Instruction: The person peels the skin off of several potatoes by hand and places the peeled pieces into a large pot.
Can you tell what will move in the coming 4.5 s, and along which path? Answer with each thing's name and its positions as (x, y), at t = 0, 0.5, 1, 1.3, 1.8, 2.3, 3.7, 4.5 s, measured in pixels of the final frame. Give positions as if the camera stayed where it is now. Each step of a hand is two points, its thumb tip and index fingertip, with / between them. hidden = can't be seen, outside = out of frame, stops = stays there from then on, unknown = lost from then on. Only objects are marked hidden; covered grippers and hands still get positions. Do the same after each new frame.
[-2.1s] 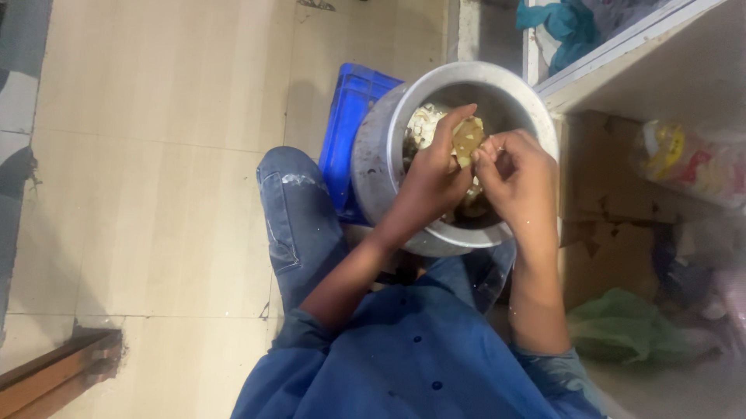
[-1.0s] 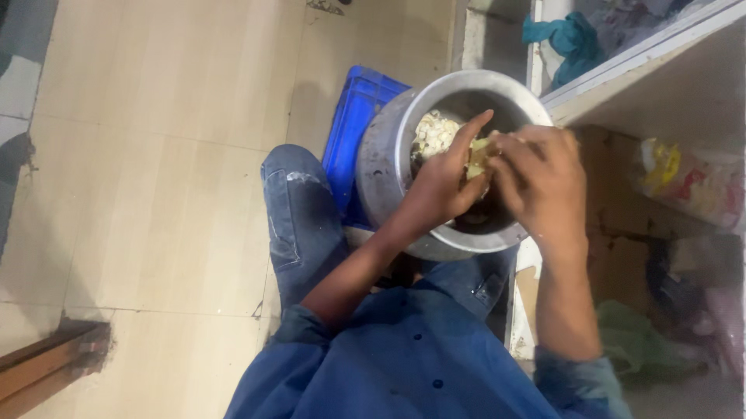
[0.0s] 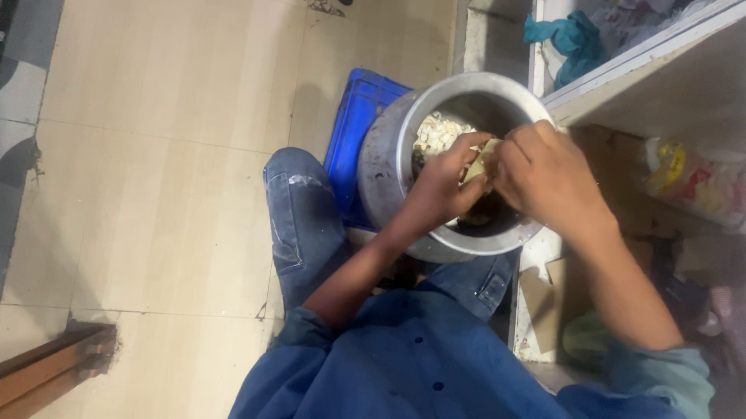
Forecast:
boiled potato piece: (481, 162) (482, 151) (486, 155) (488, 157) (486, 150) (481, 139) (487, 149) (486, 152)
left hand: (488, 180)/(488, 136) (481, 170)/(484, 130) (490, 167)/(494, 144) (495, 171)/(498, 147) (489, 168)/(491, 143) (478, 145)/(486, 126) (487, 161)/(480, 137) (488, 162)/(482, 139)
right hand: (501, 172)/(506, 157) (528, 185)/(535, 178) (520, 167)/(523, 151) (511, 154)/(516, 143) (503, 167)/(508, 157) (544, 181)/(549, 186) (507, 159)/(512, 150) (501, 164)/(507, 156)

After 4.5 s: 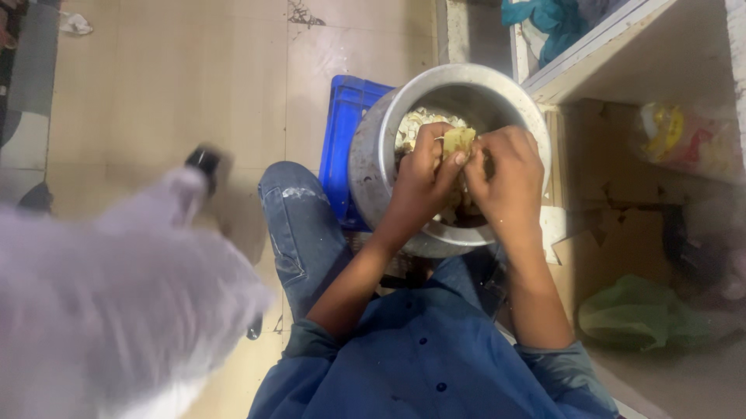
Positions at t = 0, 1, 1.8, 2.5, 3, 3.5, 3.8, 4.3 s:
left hand: (461, 153)/(453, 131) (459, 154)/(453, 130) (459, 163)/(458, 115) (457, 162)/(458, 120) (455, 160)/(453, 118) (453, 164)/(453, 119) (460, 163)/(455, 119) (460, 162)/(460, 127)
right hand: (475, 153)/(479, 145) (482, 158)/(484, 157) (472, 162)/(484, 154) (470, 160)/(474, 159) (467, 161)/(478, 154) (466, 166)/(469, 166) (508, 158)/(514, 163) (471, 155)/(480, 147)

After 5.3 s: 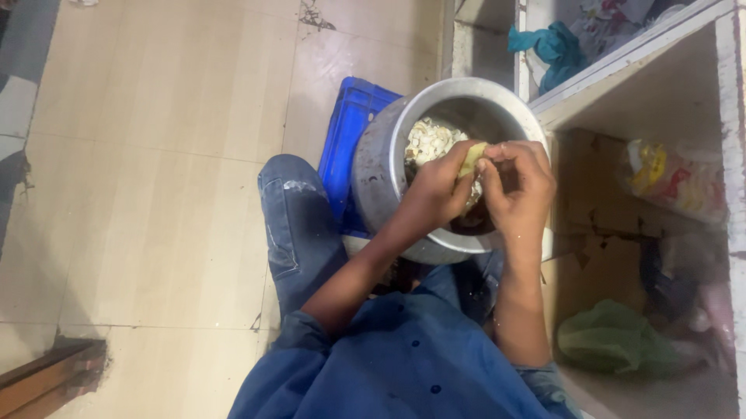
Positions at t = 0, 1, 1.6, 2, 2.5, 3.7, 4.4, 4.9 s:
left hand: (474, 171)/(479, 139) (473, 174)/(480, 141) (466, 165)/(470, 134) (473, 168)/(475, 135) (477, 172)/(480, 138) (478, 180)/(485, 127) (470, 170)/(469, 118) (479, 185)/(479, 123)
right hand: (482, 160)/(491, 149) (498, 176)/(487, 162) (519, 180)/(524, 192) (494, 173)/(503, 158) (494, 160)/(499, 155) (505, 165)/(507, 158) (497, 166)/(492, 150) (500, 161)/(498, 162)

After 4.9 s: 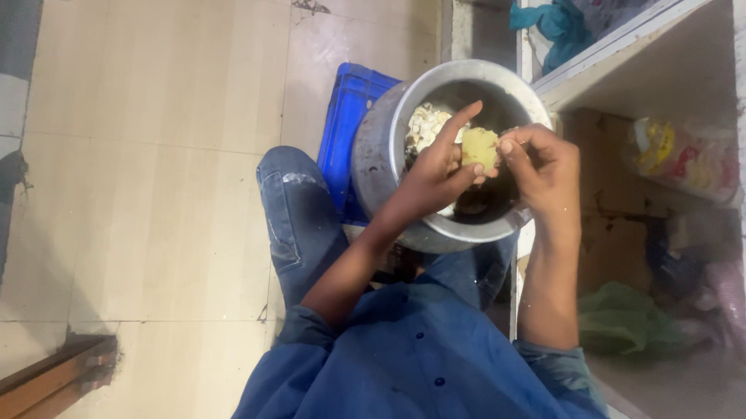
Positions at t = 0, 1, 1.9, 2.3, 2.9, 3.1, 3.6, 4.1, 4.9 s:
boiled potato piece: (479, 149) (468, 138) (459, 136) (466, 134) (477, 134) (481, 133) (473, 140) (464, 139) (506, 190)
left hand: (479, 169)/(479, 103) (469, 157)/(466, 100) (462, 152)/(456, 97) (471, 155)/(465, 100) (469, 163)/(460, 96) (469, 156)/(462, 97) (466, 157)/(449, 96) (463, 159)/(448, 99) (488, 176)/(515, 146)
right hand: (501, 144)/(499, 144) (518, 204)/(499, 183) (678, 198)/(659, 205) (510, 175)/(502, 148) (466, 153)/(476, 148) (468, 153)/(475, 149) (491, 151)/(493, 147) (520, 186)/(515, 185) (519, 194)/(515, 177)

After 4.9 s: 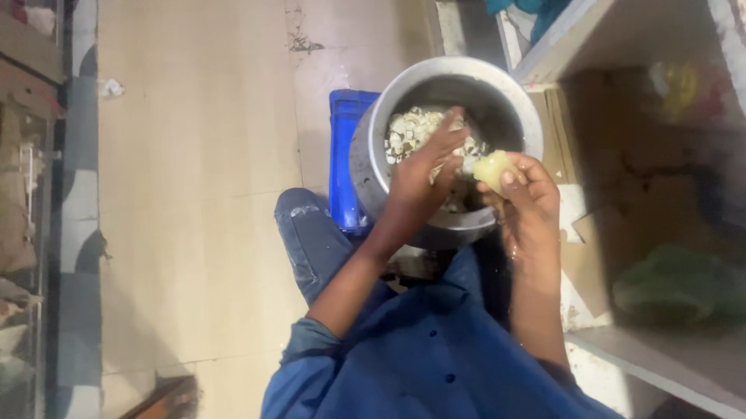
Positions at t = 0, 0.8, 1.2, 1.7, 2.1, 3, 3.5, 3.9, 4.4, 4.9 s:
boiled potato piece: (494, 171) (483, 180) (483, 191) (484, 188) (484, 194) (460, 157) (477, 164) (480, 183) (487, 178) (492, 186)
left hand: (463, 164)/(476, 129) (453, 162)/(457, 157) (481, 202)/(483, 172) (470, 194)/(473, 178) (467, 193)/(470, 179) (443, 165)/(444, 154) (472, 173)/(466, 153) (466, 161)/(474, 160) (475, 174)/(472, 176) (467, 182)/(470, 189)
right hand: (506, 173)/(502, 156) (488, 193)/(489, 166) (502, 179)/(488, 183) (484, 200)/(483, 179) (506, 186)/(489, 178) (498, 259)/(512, 229) (483, 179)/(485, 154) (484, 190)/(480, 174) (500, 184)/(491, 175) (510, 186)/(498, 177)

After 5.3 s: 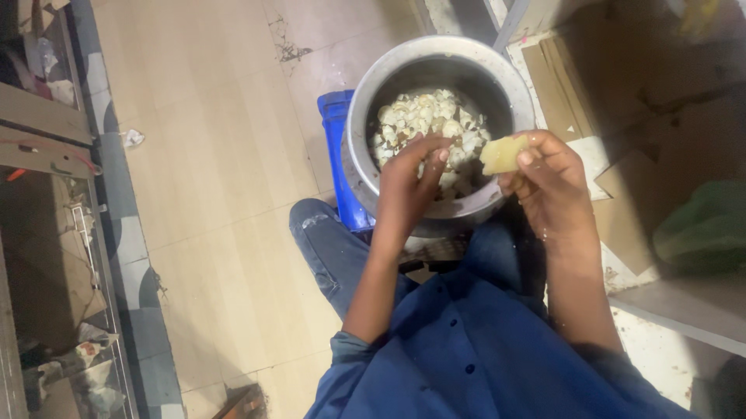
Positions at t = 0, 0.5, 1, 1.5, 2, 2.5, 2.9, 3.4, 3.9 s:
boiled potato piece: (504, 155) (486, 165) (484, 165) (509, 151) (536, 122) (558, 57) hidden hidden hidden
left hand: (446, 150)/(447, 137) (472, 168)/(477, 154) (462, 164)/(473, 159) (448, 157)/(445, 142) (439, 159)/(436, 142) (441, 157)/(439, 142) (438, 150)/(434, 135) (428, 151)/(420, 128) (439, 229)/(418, 177)
right hand: (523, 153)/(512, 144) (493, 164)/(492, 147) (502, 154)/(497, 137) (497, 176)/(508, 118) (535, 152)/(536, 115) (569, 91)/(575, 66) outside (500, 112)/(507, 103) (568, 135)/(571, 135)

